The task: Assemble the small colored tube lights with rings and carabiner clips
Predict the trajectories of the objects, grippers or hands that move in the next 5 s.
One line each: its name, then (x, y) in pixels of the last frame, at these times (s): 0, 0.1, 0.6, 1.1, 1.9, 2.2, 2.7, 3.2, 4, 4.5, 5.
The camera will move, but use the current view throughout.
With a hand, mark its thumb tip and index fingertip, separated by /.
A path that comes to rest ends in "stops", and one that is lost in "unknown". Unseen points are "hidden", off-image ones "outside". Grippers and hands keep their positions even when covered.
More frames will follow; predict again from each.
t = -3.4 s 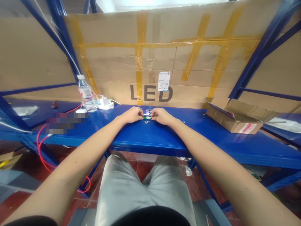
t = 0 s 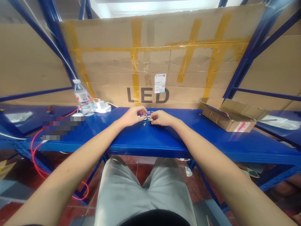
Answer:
dark tube barrel: (142, 115) (143, 116) (147, 119) (148, 120) (143, 117) (142, 119) (147, 121) (147, 120) (146, 114) stops
left hand: (145, 118)/(147, 116) (148, 117)/(149, 115) (151, 120)/(153, 119) (151, 120)/(154, 120) (144, 119)/(147, 119) (143, 120)/(146, 120) (149, 122)/(151, 122) (150, 122)/(150, 122) (148, 115)/(148, 116) (149, 116)/(149, 115) (152, 117)/(151, 116)
right hand: (152, 123)/(151, 122) (153, 123)/(150, 122) (152, 122)/(149, 121) (152, 122)/(150, 121) (154, 121)/(151, 120) (155, 121)/(151, 122) (159, 117)/(156, 118) (161, 119)/(156, 119) (156, 120)/(153, 118) (155, 120)/(152, 117) (154, 119)/(150, 117)

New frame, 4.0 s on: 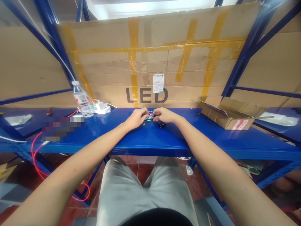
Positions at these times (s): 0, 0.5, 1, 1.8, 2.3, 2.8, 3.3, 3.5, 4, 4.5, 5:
dark tube barrel: (145, 114) (146, 115) (147, 116) (147, 116) (147, 116) (140, 118) (141, 120) (140, 120) (139, 120) (138, 119) (141, 118)
left hand: (148, 115)/(147, 116) (149, 116)/(149, 115) (152, 116)/(150, 116) (152, 117)/(150, 117) (152, 117)/(150, 117) (142, 119)/(145, 120) (144, 122)/(147, 124) (144, 123)/(144, 124) (141, 122)/(144, 124) (141, 124)/(142, 124) (139, 125)/(142, 124)

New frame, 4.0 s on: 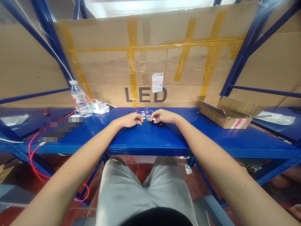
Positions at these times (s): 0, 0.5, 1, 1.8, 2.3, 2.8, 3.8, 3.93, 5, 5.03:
dark tube barrel: (138, 119) (137, 118) (140, 118) (145, 118) (147, 119) (143, 116) (138, 119) (138, 119) (143, 114) (143, 114)
small metal ring: (142, 124) (142, 124) (142, 124) hidden hidden hidden (141, 125) (141, 125) (147, 116) (147, 116)
small metal ring: (141, 122) (140, 122) (140, 121) (151, 118) hidden hidden hidden hidden hidden hidden
left hand: (140, 122)/(143, 123) (140, 123)/(141, 123) (138, 125)/(141, 123) (150, 118)/(151, 118) (152, 119)/(152, 120) (147, 118)/(149, 118) (141, 125)/(142, 125) (141, 126)/(142, 126) (148, 118)/(148, 114) (148, 117)/(148, 114)
right hand: (154, 123)/(150, 122) (154, 123)/(150, 122) (154, 123)/(150, 122) (153, 123)/(152, 121) (153, 124)/(151, 121) (153, 123)/(151, 121) (152, 125)/(149, 123) (152, 125)/(148, 123) (149, 122)/(147, 119) (148, 122)/(147, 118)

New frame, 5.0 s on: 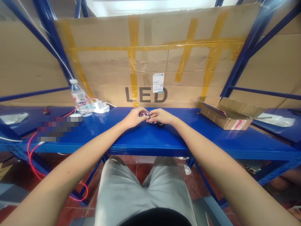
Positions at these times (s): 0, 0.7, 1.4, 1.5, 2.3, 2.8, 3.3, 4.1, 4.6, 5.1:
black clip: (161, 126) (161, 126) (161, 126) (161, 126) (161, 126) (161, 126) (161, 126) (161, 126) (161, 125) (153, 119)
left hand: (148, 117)/(148, 114) (140, 106)/(142, 106) (146, 112)/(146, 113) (147, 114)/(147, 114) (146, 114)/(147, 116) (145, 116)/(148, 118) (146, 114)/(146, 116) (146, 114)/(147, 115) (144, 110)/(145, 111) (144, 113)/(146, 114)
right hand: (148, 122)/(147, 119) (159, 115)/(153, 114) (151, 108)/(151, 109) (150, 109)/(149, 110) (151, 113)/(149, 116) (150, 117)/(153, 115) (149, 114)/(150, 114) (150, 115)/(153, 114) (163, 128)/(161, 125) (153, 119)/(152, 117)

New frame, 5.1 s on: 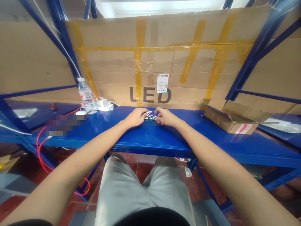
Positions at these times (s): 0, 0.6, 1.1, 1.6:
left hand: (147, 113)/(149, 114) (146, 116)/(148, 117) (147, 117)/(149, 119) (149, 119)/(152, 120)
right hand: (156, 119)/(155, 117) (154, 120)/(151, 121) (155, 120)/(153, 123) (154, 121)/(150, 123)

